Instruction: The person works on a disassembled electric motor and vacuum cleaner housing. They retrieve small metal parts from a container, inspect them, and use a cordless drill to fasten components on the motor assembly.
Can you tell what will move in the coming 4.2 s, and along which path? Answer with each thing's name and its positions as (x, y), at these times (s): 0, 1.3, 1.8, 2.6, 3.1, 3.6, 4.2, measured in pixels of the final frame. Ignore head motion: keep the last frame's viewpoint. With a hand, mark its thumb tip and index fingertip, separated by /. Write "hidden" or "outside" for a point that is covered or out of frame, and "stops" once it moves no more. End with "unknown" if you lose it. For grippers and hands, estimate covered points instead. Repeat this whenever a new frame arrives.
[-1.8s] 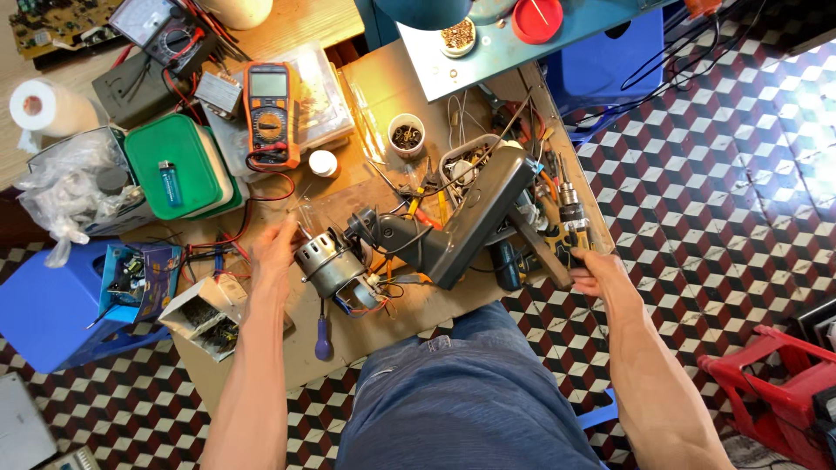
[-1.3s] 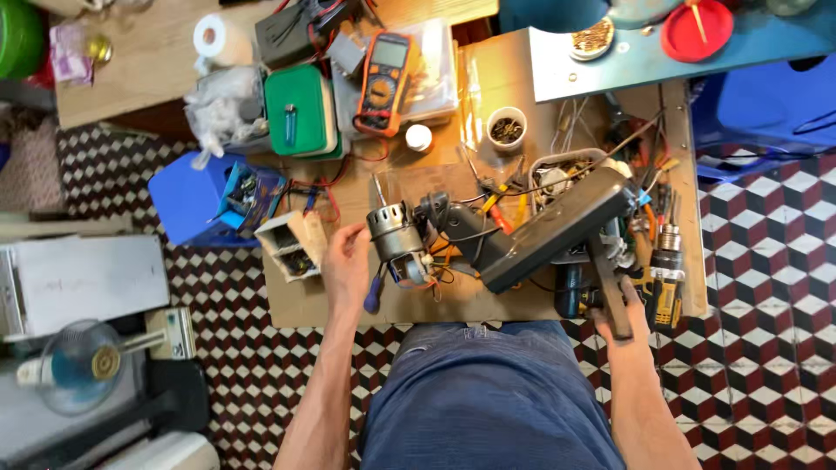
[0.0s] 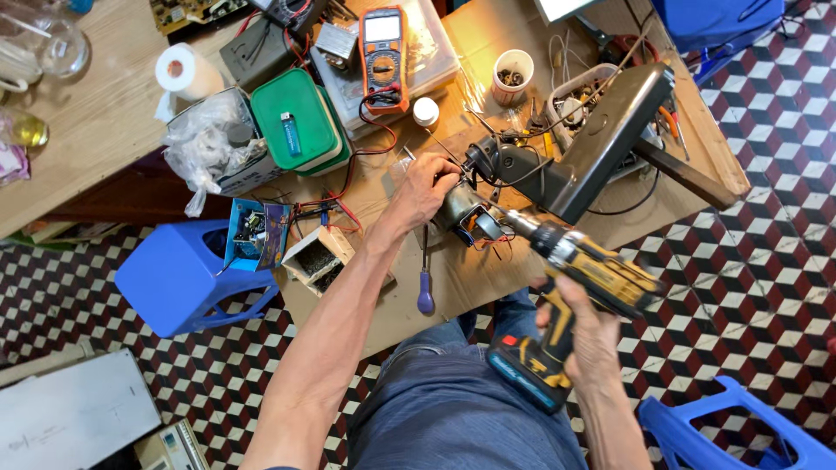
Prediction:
yellow and black cordless drill: (581, 277) (547, 281) (550, 279) (552, 275) (555, 275) (556, 273) (559, 267)
right hand: (563, 282)/(563, 266) (542, 282)/(535, 271) (538, 283)/(535, 271) (543, 276)/(536, 267) (545, 273)/(536, 264) (553, 270)/(543, 264) (558, 269)/(548, 262)

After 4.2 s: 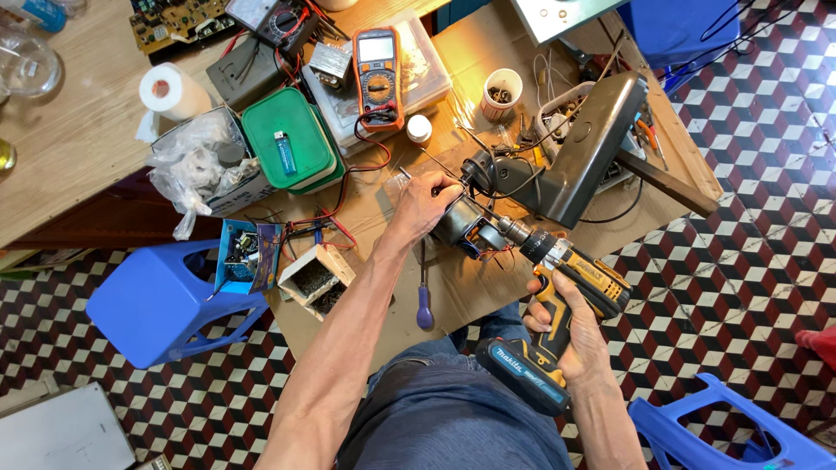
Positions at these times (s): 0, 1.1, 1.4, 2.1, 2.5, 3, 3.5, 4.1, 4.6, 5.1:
left hand: (457, 190)/(456, 189) (458, 189)/(455, 190) (456, 189)/(454, 189) (456, 188)/(454, 188) (455, 185)/(453, 187) (448, 190)/(443, 193) (451, 185)/(446, 186) (447, 178)/(443, 182) (448, 176)/(444, 178) (441, 180)/(434, 179)

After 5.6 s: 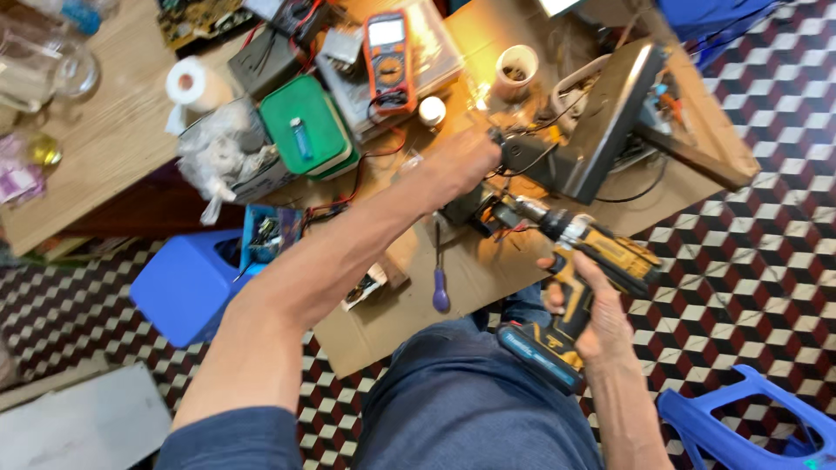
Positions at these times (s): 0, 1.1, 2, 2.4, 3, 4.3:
yellow and black cordless drill: (592, 257) (636, 289) (620, 290) (607, 284) (609, 278) (628, 288)
left hand: (485, 166)/(486, 166) (479, 168)/(479, 170) (468, 179)/(481, 175) (459, 175)/(463, 177) (471, 175)/(472, 173) (486, 167)/(483, 166)
right hand: (580, 260)/(566, 252) (624, 288)/(612, 272) (607, 289)/(589, 279) (599, 287)/(582, 277) (593, 281)/(576, 269) (609, 291)/(595, 275)

